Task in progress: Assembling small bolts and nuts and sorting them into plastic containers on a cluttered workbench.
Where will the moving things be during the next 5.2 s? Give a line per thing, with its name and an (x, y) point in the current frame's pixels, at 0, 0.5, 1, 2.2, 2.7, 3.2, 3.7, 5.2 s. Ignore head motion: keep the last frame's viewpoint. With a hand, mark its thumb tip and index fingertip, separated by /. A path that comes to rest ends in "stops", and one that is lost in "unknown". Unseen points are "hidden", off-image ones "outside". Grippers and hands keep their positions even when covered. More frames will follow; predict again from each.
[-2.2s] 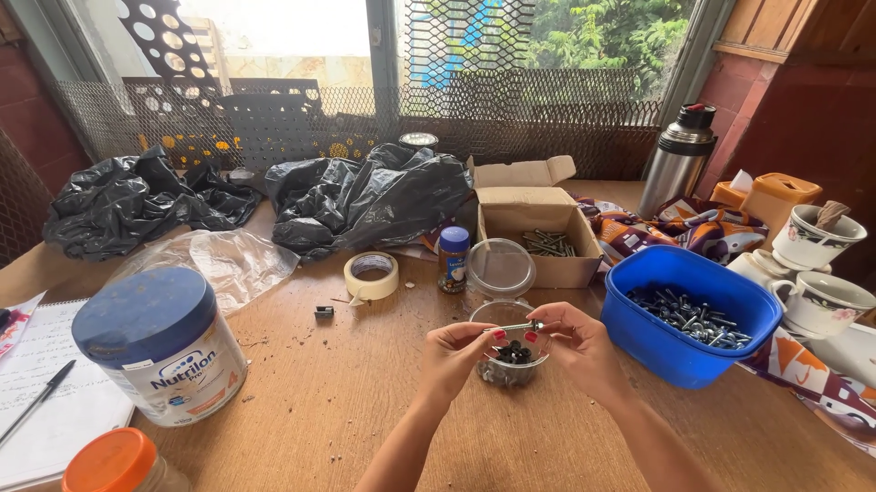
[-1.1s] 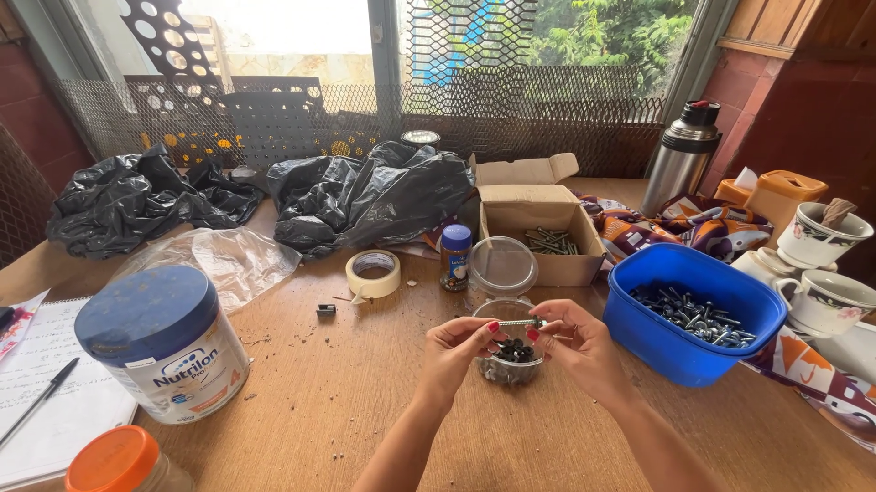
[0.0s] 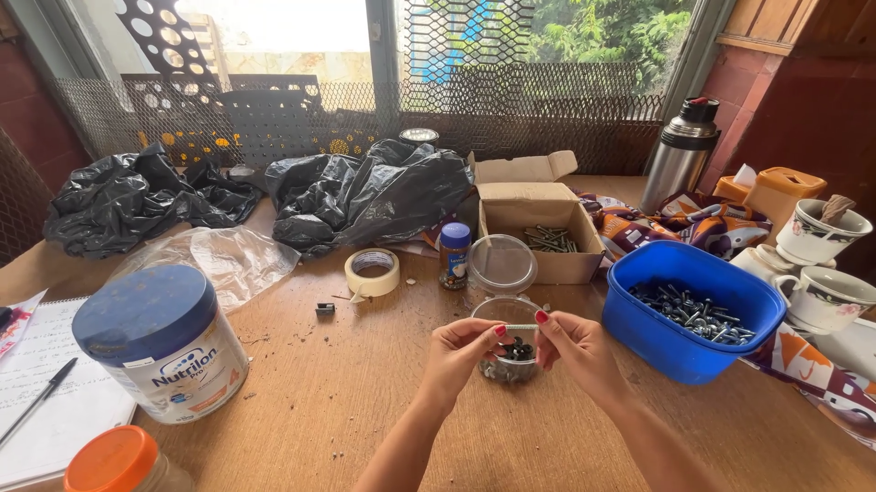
right hand: (538, 319)/(535, 350) (537, 321)/(532, 346) (532, 331)/(534, 314) (538, 319)/(540, 360) (529, 329)/(524, 333) (527, 343)/(531, 321) (539, 319)/(548, 358) (527, 342)/(528, 327)

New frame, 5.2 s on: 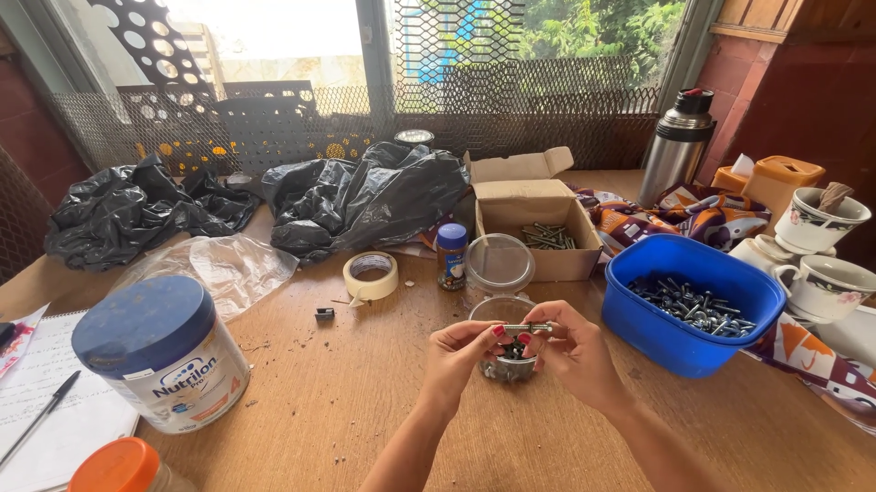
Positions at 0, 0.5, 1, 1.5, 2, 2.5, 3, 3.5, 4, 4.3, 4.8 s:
long silver bolt: (519, 328) (525, 334) (520, 331) (514, 323) (500, 334) stops
small black washer: (538, 328) (534, 327) (530, 325) (526, 324) (509, 334) stops
left hand: (500, 330)/(506, 326) (510, 339)/(517, 335) (507, 336)/(515, 332) (497, 329)/(501, 320) (512, 343)/(513, 326) stops
right hand: (525, 340)/(525, 325) (538, 320)/(539, 359) (528, 329)/(524, 340) (540, 313)/(542, 350) (524, 330)/(521, 354) (522, 336)/(519, 346) (526, 328)/(516, 344) (524, 343)/(519, 333) (524, 334)/(520, 353) (520, 341)/(516, 328) (521, 337)/(514, 335)

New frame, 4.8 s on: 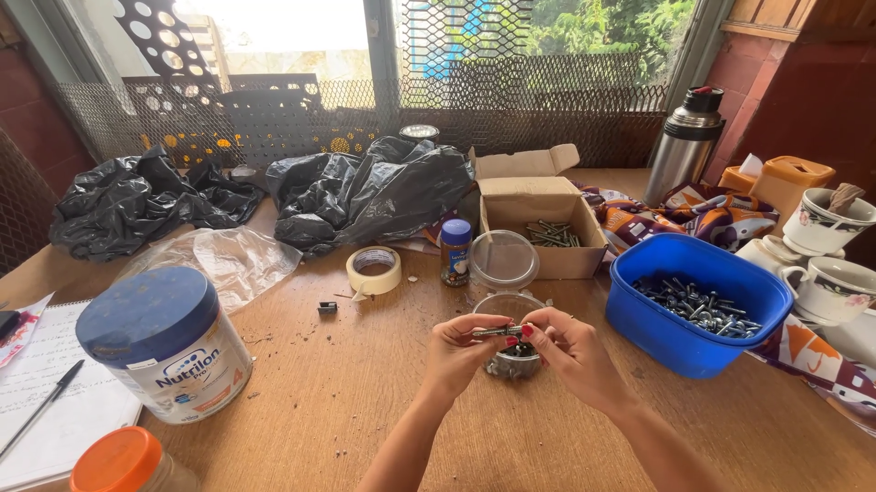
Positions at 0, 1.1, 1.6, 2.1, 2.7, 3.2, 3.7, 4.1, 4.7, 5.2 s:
right hand: (524, 334)/(517, 332) (533, 322)/(525, 352) (534, 341)/(523, 326) (529, 330)/(524, 342) (534, 320)/(531, 348) (529, 331)/(524, 326) (536, 321)/(529, 359) (526, 339)/(524, 331) (527, 333)/(520, 329) (538, 314)/(536, 352)

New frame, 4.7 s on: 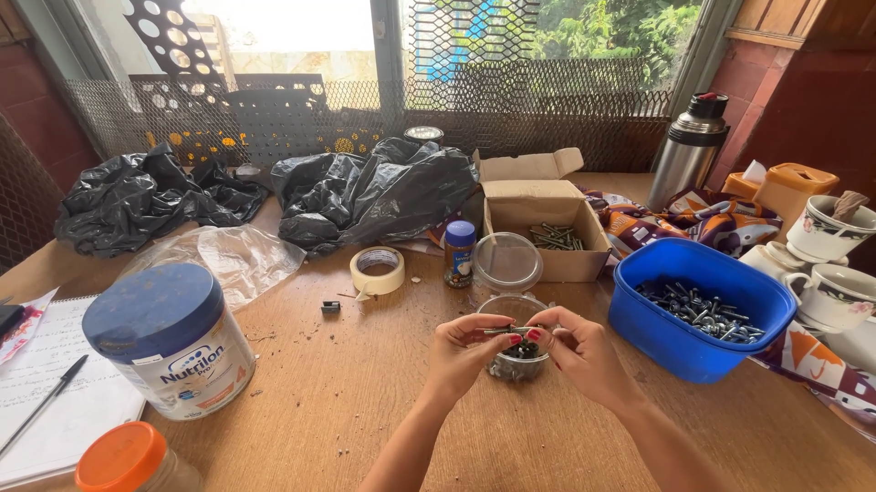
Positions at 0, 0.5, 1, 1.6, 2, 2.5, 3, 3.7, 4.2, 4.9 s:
right hand: (530, 335)/(523, 332) (541, 316)/(539, 354) (536, 322)/(531, 345) (542, 316)/(522, 336) (532, 337)/(526, 331) (536, 323)/(526, 347) (538, 318)/(531, 354) (538, 318)/(536, 353) (538, 328)/(526, 330) (533, 329)/(527, 342)

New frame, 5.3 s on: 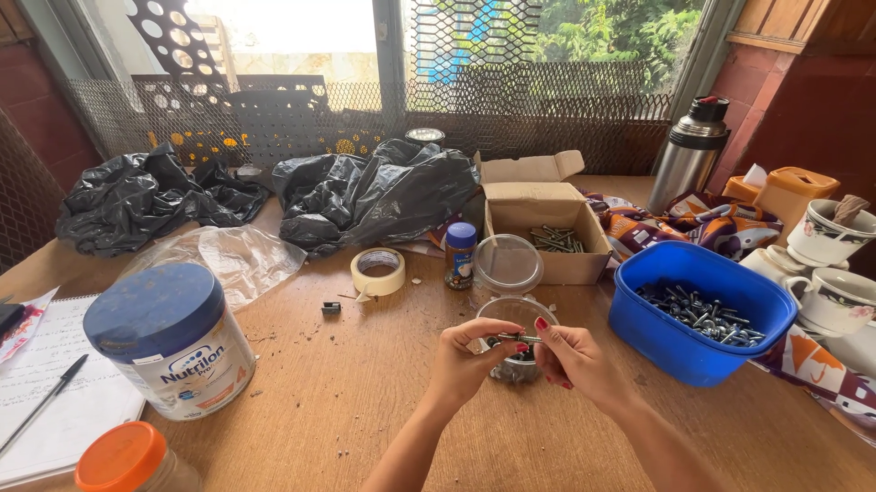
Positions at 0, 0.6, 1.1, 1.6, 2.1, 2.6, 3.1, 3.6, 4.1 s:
right hand: (539, 323)/(539, 369) (533, 334)/(527, 348) (530, 338)/(526, 342) (536, 328)/(532, 351) (542, 322)/(522, 354) (533, 336)/(528, 341) (540, 324)/(540, 366) (530, 339)/(528, 334) (533, 331)/(527, 341)

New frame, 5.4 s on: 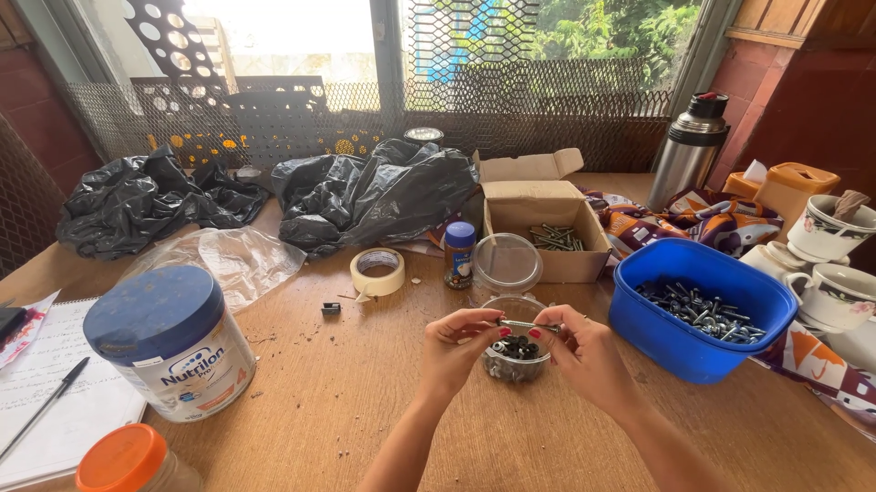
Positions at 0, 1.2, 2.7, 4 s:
long silver bolt: (527, 324) (598, 215) hidden hidden
small black washer: (500, 323) (507, 339) hidden hidden
silver bolt with black washer: hidden hidden (575, 284) (515, 325)
left hand: (508, 334)/(503, 316) (516, 342)/(507, 335) (515, 338)/(505, 329) (501, 325)/(505, 322)
right hand: (534, 335)/(534, 330) (593, 218)/(599, 224) (585, 288)/(583, 290) (528, 339)/(520, 318)

